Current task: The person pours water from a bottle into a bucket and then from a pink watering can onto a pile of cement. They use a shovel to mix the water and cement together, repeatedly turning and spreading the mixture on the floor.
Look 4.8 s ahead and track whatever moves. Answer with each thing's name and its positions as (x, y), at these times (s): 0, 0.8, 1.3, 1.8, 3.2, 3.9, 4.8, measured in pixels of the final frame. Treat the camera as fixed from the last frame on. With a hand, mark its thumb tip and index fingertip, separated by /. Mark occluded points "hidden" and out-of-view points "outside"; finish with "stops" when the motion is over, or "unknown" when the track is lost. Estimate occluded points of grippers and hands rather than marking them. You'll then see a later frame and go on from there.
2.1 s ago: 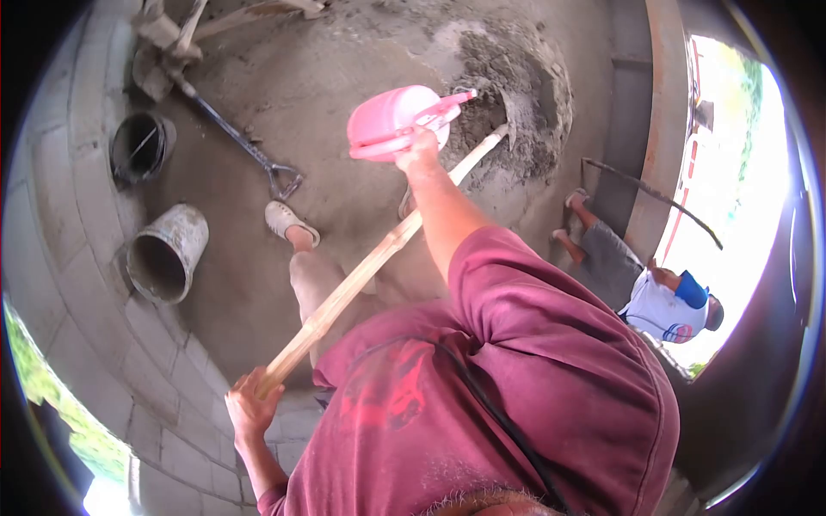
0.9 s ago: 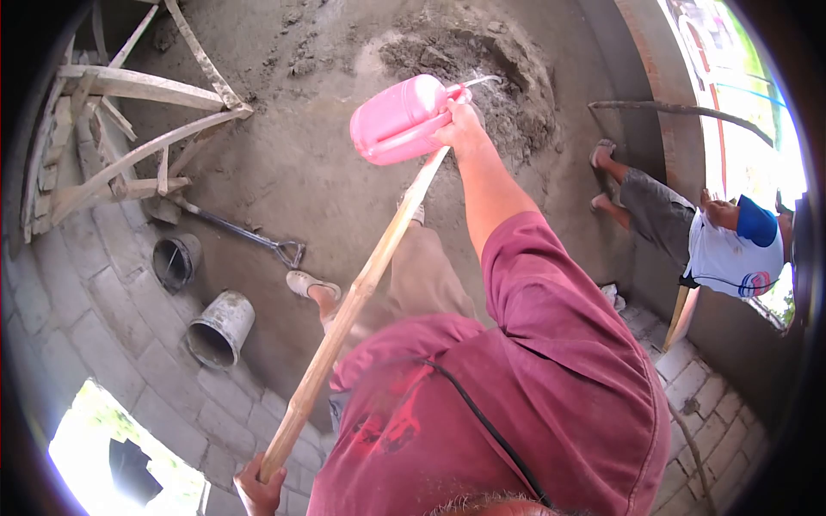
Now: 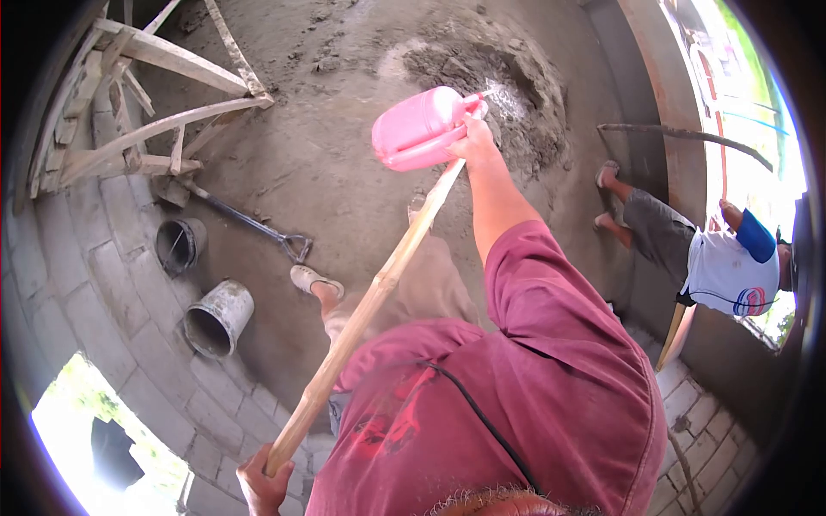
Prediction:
pink watering can: (421, 129) (371, 173) (262, 202) (262, 211) stops
shovel with long bamboo handle: (398, 261) (306, 333) (292, 338) (305, 326) (451, 379) (525, 343) (524, 342)
left hand: (290, 469)/(273, 450) (281, 439)/(267, 426) (276, 426)/(265, 415) (272, 423)/(261, 413) (397, 500)/(386, 496) (476, 482)/(464, 475) (510, 463)/(495, 462)
right hand: (465, 115)/(461, 116) (352, 179)/(353, 176) (261, 224)/(261, 213) (282, 235)/(281, 217) (464, 291)/(465, 290) (518, 297)/(519, 293) (511, 296)/(512, 294)

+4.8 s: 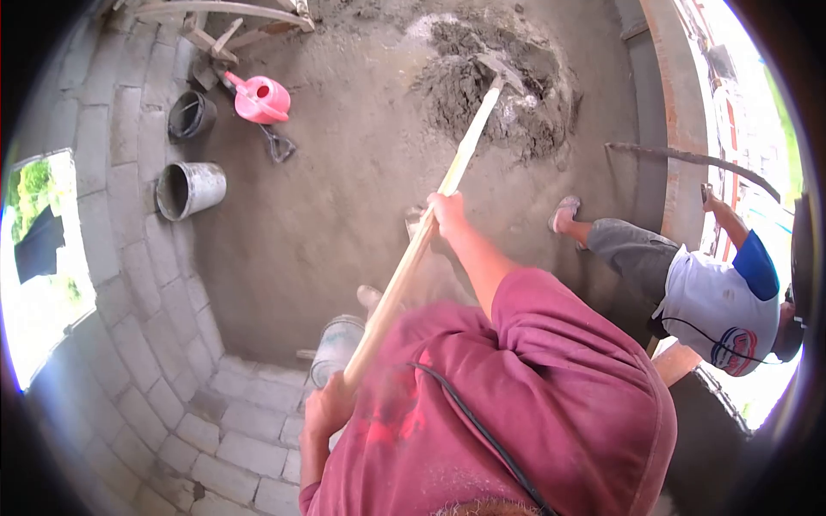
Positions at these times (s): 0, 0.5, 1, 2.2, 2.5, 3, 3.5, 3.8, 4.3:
shovel with long bamboo handle: (423, 235) (398, 298) (372, 325) (439, 283) (439, 282) (399, 317) (405, 271) (430, 247) (422, 246)
left hand: (357, 390)/(342, 381) (326, 434)/(319, 423) (306, 455)/(303, 451) (383, 410)/(382, 403) (395, 415)/(399, 410) (347, 449)/(340, 440) (365, 433)/(360, 426) (395, 396)/(391, 393) (358, 388)/(356, 384)
right hand: (431, 196)/(434, 197) (399, 269)/(401, 274) (377, 290)/(380, 293) (442, 257)/(446, 259) (456, 241)/(466, 238) (400, 292)/(405, 292) (401, 258)/(405, 261) (425, 223)/(429, 224) (431, 206)/(436, 212)

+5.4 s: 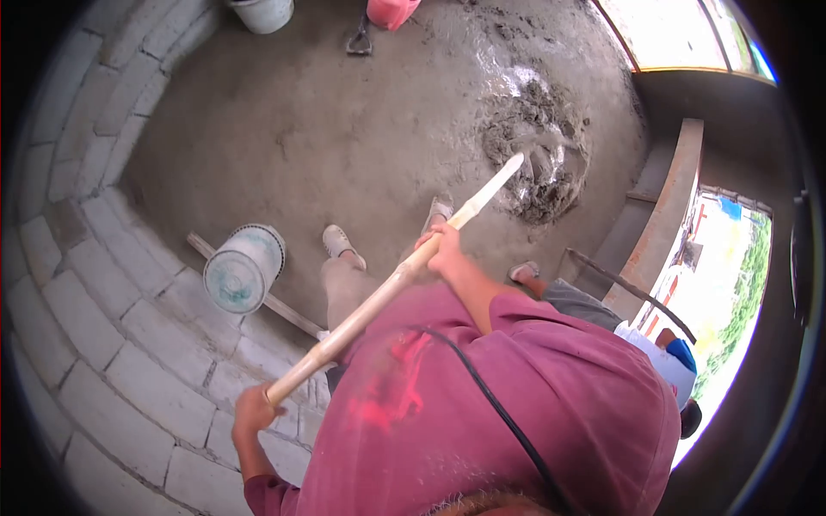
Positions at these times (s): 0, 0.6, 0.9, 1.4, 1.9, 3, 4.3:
shovel with long bamboo handle: (416, 262) (378, 152) (479, 88) (545, 75) (532, 83) (438, 72) (437, 90)
left hand: (279, 405)/(274, 396) (166, 331)/(161, 311) (358, 81)/(355, 75) outside outside (229, 12)/(243, 3) (273, 19)/(273, 14)
right hand: (433, 223)/(433, 228) (360, 152)/(356, 156) (474, 90)/(473, 92) (541, 92)/(541, 97) (529, 110)/(531, 115) (463, 102)/(463, 105) (439, 96)/(437, 98)

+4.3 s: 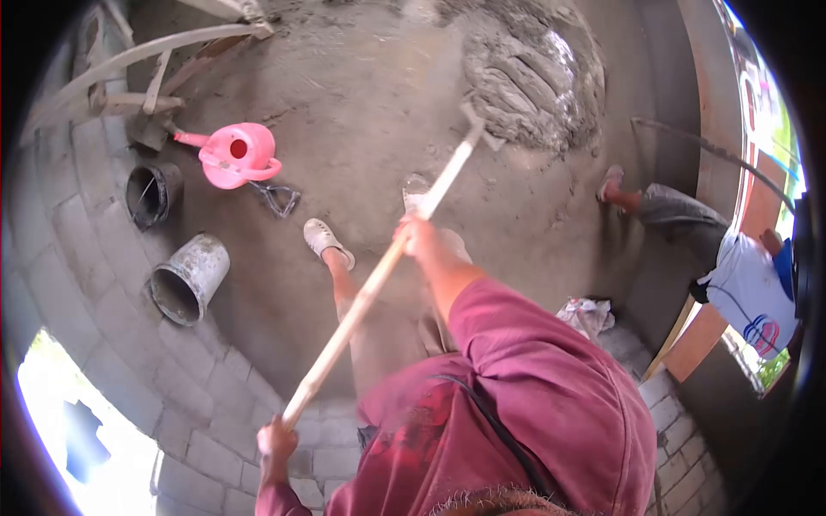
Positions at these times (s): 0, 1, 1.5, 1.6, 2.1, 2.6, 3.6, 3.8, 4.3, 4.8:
shovel with long bamboo handle: (396, 249) (245, 331) (64, 390) (57, 398) (53, 370) (140, 336) (377, 167) (390, 185) (357, 267) (165, 364)
left hand: (290, 436)/(280, 428) (308, 452)/(298, 441) (270, 479)/(269, 472) (267, 483)/(264, 477) (252, 468)/(248, 463) (241, 432)/(235, 426) (241, 370)/(236, 358) (271, 372)/(266, 363) (286, 441)/(282, 435) (273, 451)/(267, 438)
right hand: (400, 221)/(401, 226) (193, 293)/(202, 293) unknown

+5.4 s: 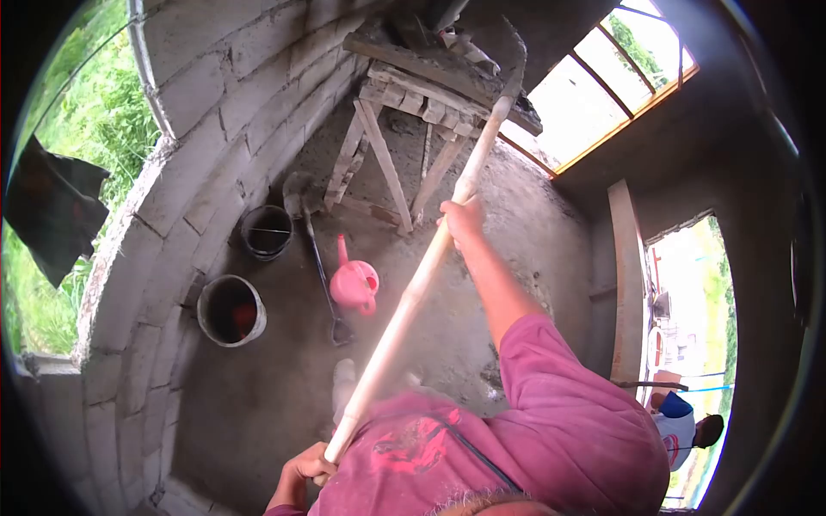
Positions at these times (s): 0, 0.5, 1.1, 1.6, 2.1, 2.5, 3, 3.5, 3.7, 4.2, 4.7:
shovel with long bamboo handle: (432, 255) (442, 278) (413, 389) (463, 382) (447, 402) (435, 384) (447, 288) (418, 261) (418, 271) (434, 270) (406, 300)
left hand: (337, 469)/(338, 464) (306, 439)/(297, 428) (264, 482)/(262, 473) (386, 428)/(384, 419) (343, 479)/(342, 474) (301, 487)/(297, 481) (323, 491)/(318, 480) (313, 501)/(319, 488) (324, 489)/(329, 474) (294, 458)/(285, 447) (239, 511)/(231, 500)
right hand: (444, 206)/(455, 199) (458, 243)/(461, 243) (406, 379)/(406, 383) (459, 375)/(459, 376) (450, 389)/(452, 391) (445, 359)/(448, 362) (464, 232)/(468, 233) (428, 205)/(437, 199) (430, 214)/(439, 204) (443, 237)/(449, 237) (419, 267)/(419, 269)

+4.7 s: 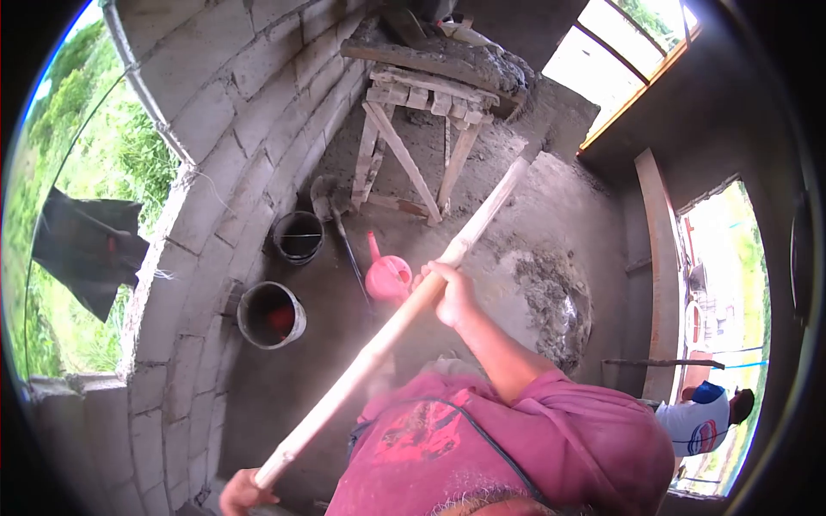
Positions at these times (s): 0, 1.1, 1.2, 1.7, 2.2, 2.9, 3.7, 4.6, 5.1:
shovel with long bamboo handle: (423, 294) (431, 203) (424, 196) (324, 107) (389, 192) (487, 328) (473, 400) (477, 412) (472, 388)
right hand: (433, 262)/(433, 263) (498, 141)/(486, 140) (487, 137)/(476, 137) (395, 61)/(385, 65) (413, 183)/(411, 169) (521, 298)/(511, 304) (468, 393)/(467, 395) (488, 394)/(488, 397) (484, 358)/(487, 358)

